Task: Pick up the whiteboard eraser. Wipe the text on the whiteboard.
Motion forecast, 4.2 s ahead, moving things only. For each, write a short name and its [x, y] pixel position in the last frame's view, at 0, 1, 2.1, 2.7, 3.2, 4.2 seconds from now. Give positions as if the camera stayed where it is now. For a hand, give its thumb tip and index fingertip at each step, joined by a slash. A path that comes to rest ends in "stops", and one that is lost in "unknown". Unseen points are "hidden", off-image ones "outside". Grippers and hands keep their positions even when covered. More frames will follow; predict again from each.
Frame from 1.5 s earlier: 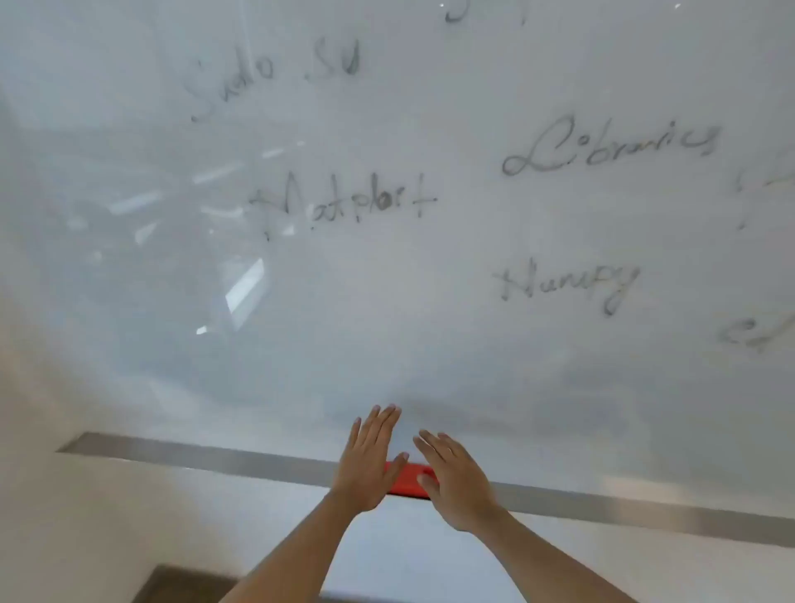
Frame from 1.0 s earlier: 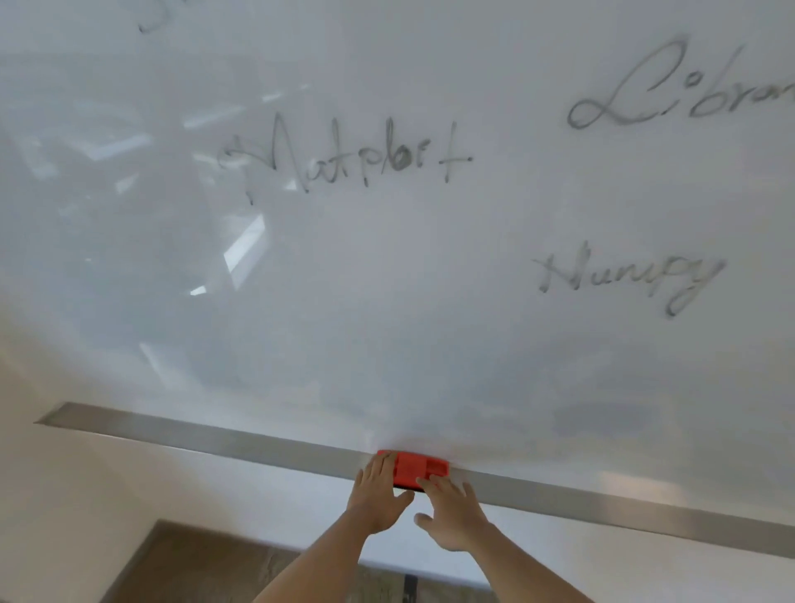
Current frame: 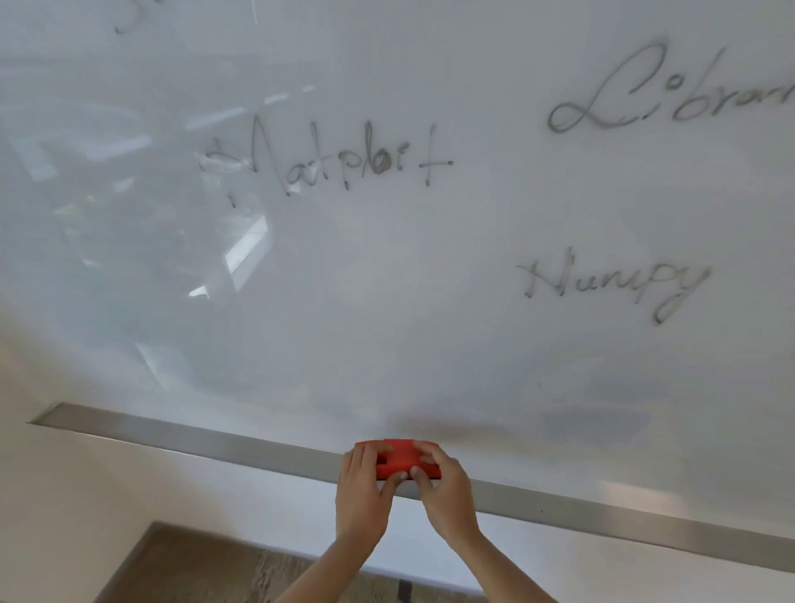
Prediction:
red whiteboard eraser: [397, 459] [432, 365] [250, 109] outside outside outside
left hand: [404, 469]/[391, 453] [427, 379]/[403, 343] [136, 82]/[80, 15] [93, 30]/outside [95, 34]/outside [85, 41]/outside
right hand: [413, 469]/[410, 445] [428, 394]/[414, 332] [269, 145]/[233, 81] outside outside outside

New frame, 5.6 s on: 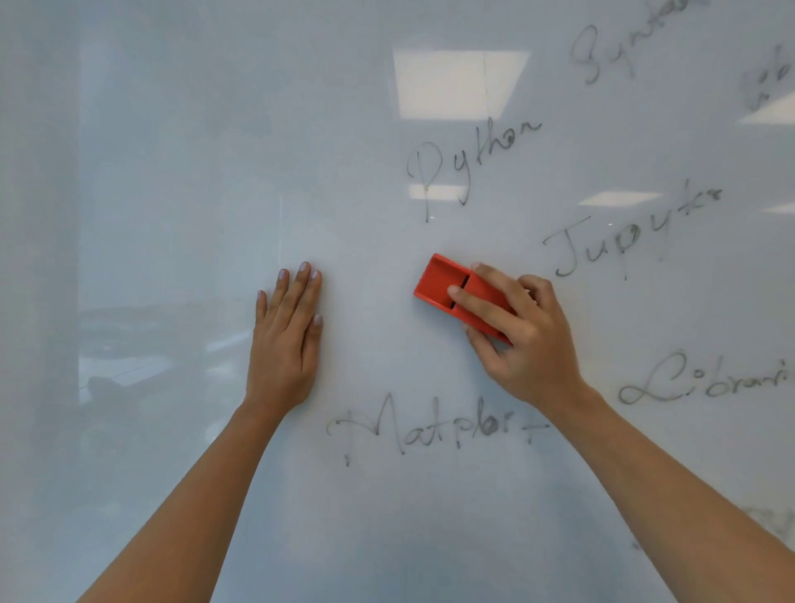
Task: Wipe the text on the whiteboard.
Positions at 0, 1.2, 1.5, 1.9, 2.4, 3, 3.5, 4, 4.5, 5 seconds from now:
red whiteboard eraser: [467, 298] [382, 387] [417, 477] [440, 442] [483, 409] [481, 450] [469, 341] [444, 264] [417, 190] [468, 145]
left hand: [312, 315]/[309, 271] [285, 389]/[282, 343] [283, 389]/[280, 347] [285, 391]/[281, 345] [375, 374]/[378, 326] [395, 378]/[396, 332] [389, 289]/[367, 239] [374, 201]/[356, 148] stops
right hand: [474, 314]/[459, 282] [389, 407]/[365, 378] [434, 496]/[397, 483] [453, 463]/[428, 439] [491, 432]/[475, 401] [491, 468]/[464, 442] [478, 366]/[456, 330] [454, 290]/[430, 248] [420, 219]/[405, 168] [458, 181]/[465, 121]

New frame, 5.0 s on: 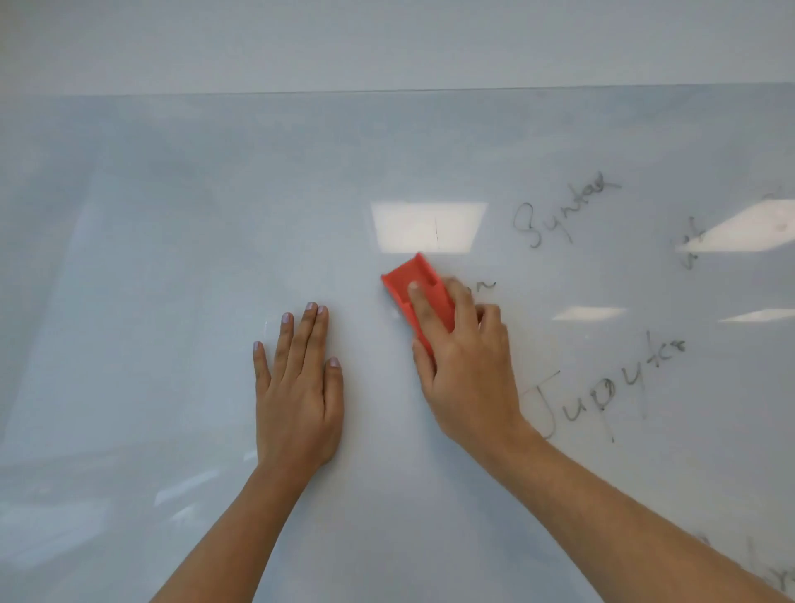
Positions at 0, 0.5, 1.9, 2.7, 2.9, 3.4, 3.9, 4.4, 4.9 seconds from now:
red whiteboard eraser: [425, 306] [481, 266] [427, 318] [558, 196] [538, 249] [546, 244] [586, 203] [576, 203] [599, 233]
left hand: [328, 360]/[317, 307] [327, 361]/[316, 308] [338, 359]/[317, 312] [448, 284]/[442, 234] stops
right hand: [418, 339]/[420, 285] [470, 286]/[485, 233] [435, 342]/[413, 299] [556, 212]/[556, 166] [538, 273]/[529, 224] [549, 264]/[539, 218] [580, 223]/[581, 175] [568, 224]/[572, 175] [594, 257]/[593, 206]

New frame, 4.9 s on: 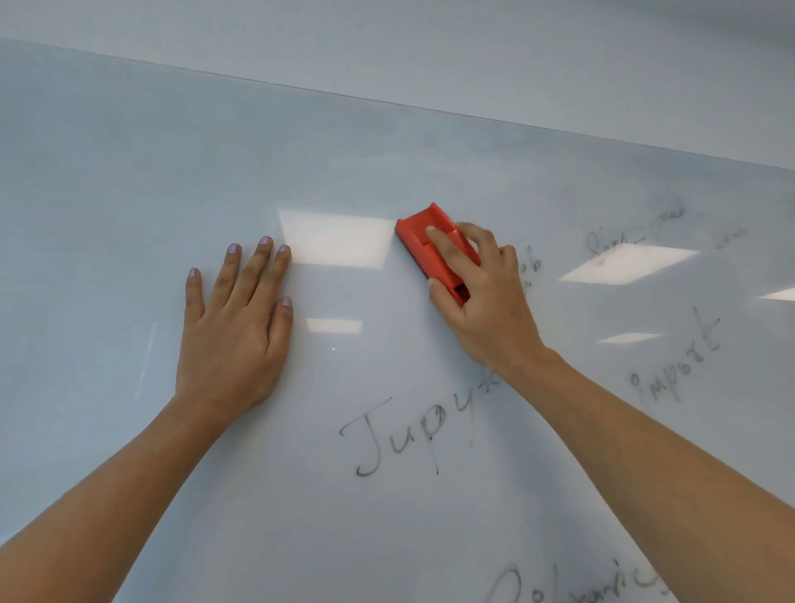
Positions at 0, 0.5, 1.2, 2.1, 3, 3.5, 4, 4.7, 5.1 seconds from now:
red whiteboard eraser: [440, 254] [517, 257] [519, 336] [510, 364] [502, 381] [448, 377] [456, 373] [494, 469] [504, 467]
left hand: [280, 299]/[277, 246] [281, 300]/[276, 248] [277, 309]/[274, 256] [262, 426]/[261, 363] [262, 427]/[260, 364] [262, 429]/[261, 365] [262, 429]/[261, 365] [279, 461]/[280, 396] [327, 600]/[338, 518]
right hand: [436, 278]/[435, 226] [507, 278]/[513, 230] [520, 359]/[508, 311] [498, 391]/[502, 338] [498, 401]/[497, 355] [444, 401]/[442, 353] [449, 395]/[447, 349] [480, 498]/[482, 441] [498, 492]/[499, 437]

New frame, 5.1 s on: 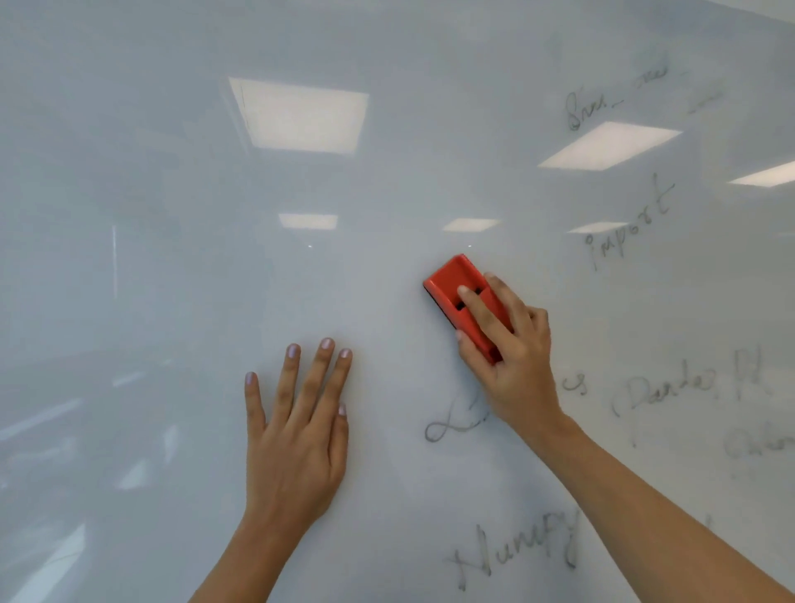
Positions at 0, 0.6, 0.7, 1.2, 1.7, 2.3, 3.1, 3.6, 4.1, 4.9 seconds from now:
red whiteboard eraser: [471, 308] [478, 368] [470, 376] [495, 374] [529, 370] [565, 339] [545, 439] [520, 442] [521, 354] [619, 227]
left hand: [331, 406]/[335, 352] [350, 412]/[347, 360] [350, 413]/[347, 359] [350, 412]/[346, 359] [350, 410]/[346, 358] [442, 375]/[440, 327] [442, 376]/[438, 327] [441, 377]/[438, 328] [463, 327]/[454, 280] [493, 216]/[485, 169]
right hand: [465, 328]/[467, 285] [470, 385]/[470, 348] [457, 397]/[460, 358] [484, 393]/[484, 359] [519, 391]/[514, 359] [554, 357]/[553, 326] [537, 448]/[531, 427] [517, 452]/[506, 433] [520, 371]/[508, 347] [603, 242]/[611, 212]

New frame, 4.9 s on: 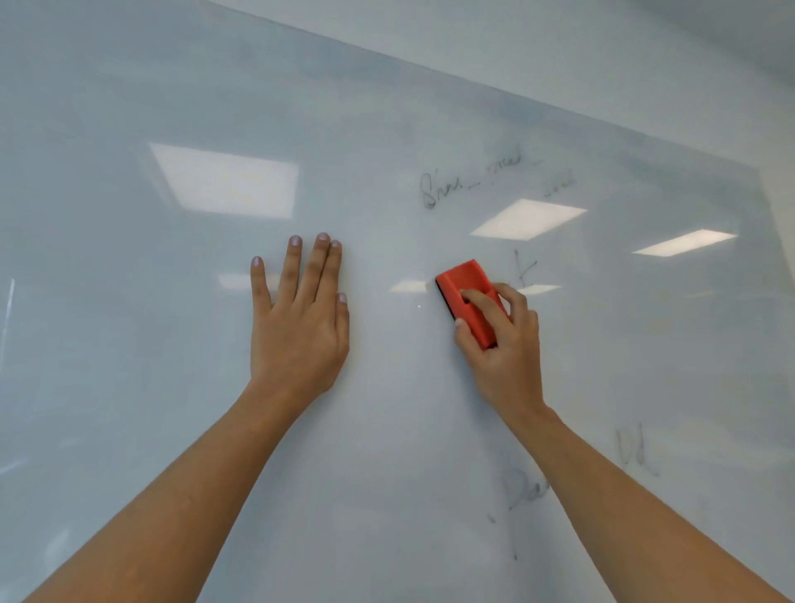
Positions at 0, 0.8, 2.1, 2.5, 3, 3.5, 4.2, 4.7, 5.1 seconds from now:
red whiteboard eraser: [475, 305] [476, 349] [554, 275] [552, 303] [449, 260] [447, 203] [499, 198] [520, 190] [494, 174]
left hand: [335, 294]/[327, 245] [336, 298]/[326, 247] [337, 301]/[324, 250] [338, 301]/[326, 251] [363, 259]/[354, 230] [390, 231]/[381, 182] [393, 234]/[380, 187] stops
right hand: [461, 320]/[466, 289] [467, 368]/[463, 339] [539, 281]/[552, 258] [538, 315]/[545, 288] [442, 281]/[435, 251] [437, 219]/[436, 189] [491, 210]/[494, 183] [514, 198]/[515, 170] [485, 185]/[483, 156]

